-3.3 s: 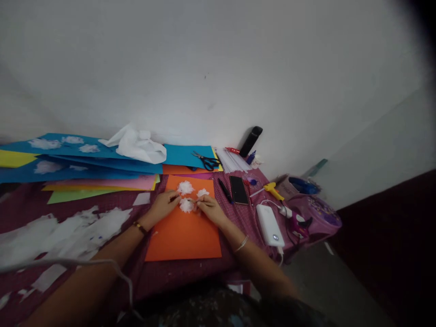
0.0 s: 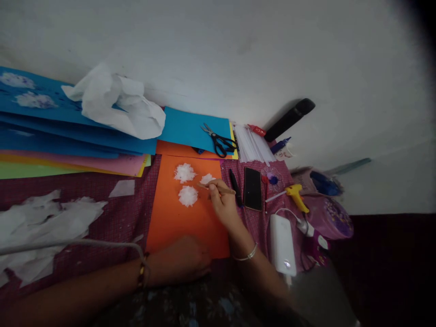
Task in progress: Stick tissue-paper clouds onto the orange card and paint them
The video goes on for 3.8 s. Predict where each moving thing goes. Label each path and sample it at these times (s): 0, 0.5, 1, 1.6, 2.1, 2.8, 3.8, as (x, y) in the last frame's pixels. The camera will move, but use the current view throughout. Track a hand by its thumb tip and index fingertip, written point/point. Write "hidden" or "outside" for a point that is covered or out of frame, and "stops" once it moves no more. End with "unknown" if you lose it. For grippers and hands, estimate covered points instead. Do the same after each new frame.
wooden craft stick: (216, 188) (206, 192) (206, 194) (203, 194) (208, 193) (213, 190) (226, 191)
left hand: (207, 267)/(203, 266) (206, 268)/(201, 267) (206, 268)/(202, 267) (207, 268)/(201, 267) (205, 268)/(200, 267) (208, 268)/(202, 266) (148, 206)/(143, 209)
right hand: (209, 187)/(203, 191) (200, 192)/(193, 195) (200, 192)/(192, 196) (199, 194)/(194, 202) (200, 192)/(196, 201) (207, 188)/(206, 195) (224, 184)/(220, 193)

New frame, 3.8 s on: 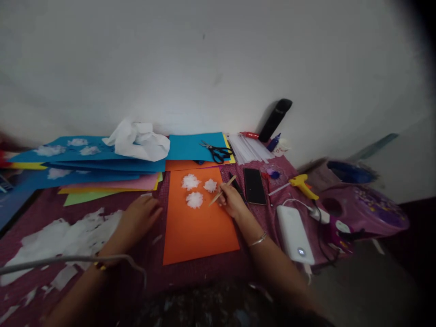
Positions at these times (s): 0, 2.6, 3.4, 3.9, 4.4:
left hand: (162, 210)/(159, 214) (29, 292)/(25, 284) (78, 250)/(76, 247) (110, 206)/(105, 208) (170, 199)/(167, 193)

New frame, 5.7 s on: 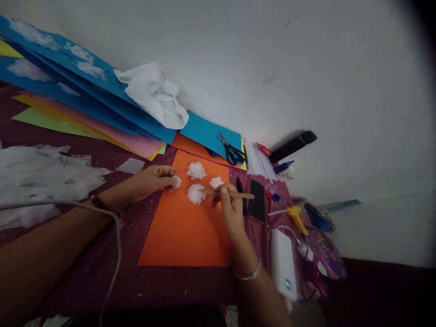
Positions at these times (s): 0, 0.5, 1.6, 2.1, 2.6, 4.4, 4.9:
orange card with tissue clouds: (193, 208) (193, 208) (193, 208) (193, 208) (193, 208) (196, 206) (212, 207)
wooden craft stick: (228, 193) (244, 186) (236, 190) (240, 190) (244, 187) (248, 186) (283, 197)
small white tissue piece: (176, 182) (175, 184) (183, 193) (175, 175) (174, 173) (119, 155) (119, 155)
left hand: (181, 182)/(176, 184) (180, 183)/(175, 186) (182, 197)/(179, 198) (178, 178)/(172, 177) (181, 175)/(171, 179) (177, 184)/(176, 173) (192, 204)/(196, 201)
right hand: (221, 187)/(215, 195) (246, 180)/(240, 184) (236, 182)/(231, 186) (237, 182)/(232, 187) (247, 179)/(240, 183) (246, 177)/(239, 180) (291, 193)/(276, 186)

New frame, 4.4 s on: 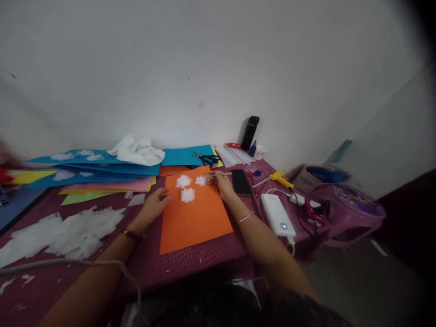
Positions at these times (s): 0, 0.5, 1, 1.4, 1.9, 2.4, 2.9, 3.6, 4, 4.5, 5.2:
orange card with tissue clouds: (193, 208) (195, 198) (185, 185) (185, 185) (187, 176) (183, 173) (186, 176) (184, 174) stops
wooden craft stick: (219, 174) (231, 167) (221, 169) (220, 169) (219, 168) (218, 168) (194, 173) (200, 169) (198, 173) (190, 185) (191, 187)
left hand: (171, 197)/(169, 191) (178, 199)/(184, 199) (170, 193)/(175, 191) (169, 192)/(174, 190) (175, 199)/(179, 194) (174, 195)/(177, 190) (177, 197)/(179, 194) (175, 197)/(178, 192) stops
right hand: (214, 170)/(211, 174) (232, 162)/(224, 163) (222, 167)/(218, 168) (208, 176)/(207, 177) (212, 173)/(210, 174) (221, 168)/(217, 167) (197, 180)/(191, 178) (208, 176)/(202, 174) (204, 180)/(198, 178) (194, 188)/(188, 190) (196, 186)/(194, 190)

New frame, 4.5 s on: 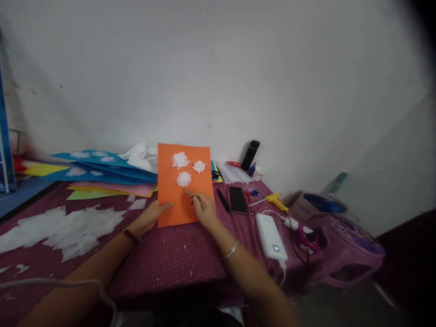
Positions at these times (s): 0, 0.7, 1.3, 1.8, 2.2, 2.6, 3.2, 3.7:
orange card with tissue clouds: (185, 183) (186, 183) (177, 179) (178, 179) (184, 182) (186, 181) (189, 181) (191, 188)
wooden craft stick: (191, 194) (192, 196) (189, 203) (190, 206) (197, 187) (191, 182) (188, 177) (205, 178)
right hand: (195, 198)/(190, 199) (197, 196)/(195, 200) (191, 201)/(190, 207) (200, 197)/(198, 203) (204, 191)/(200, 187) (194, 193)/(188, 184) (191, 195)/(182, 187) (205, 192)/(200, 187)

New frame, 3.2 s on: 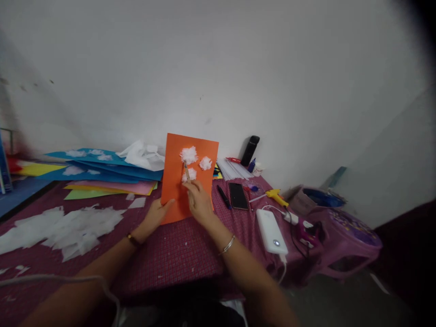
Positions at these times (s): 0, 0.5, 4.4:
orange card with tissue clouds: (189, 178) (191, 185) (189, 201)
wooden craft stick: (187, 174) (205, 175) (219, 193)
left hand: (177, 200)/(177, 198) (180, 203)/(182, 200) (172, 215)/(163, 225)
right hand: (190, 192)/(181, 185) (205, 189)/(200, 185) (223, 195)/(222, 192)

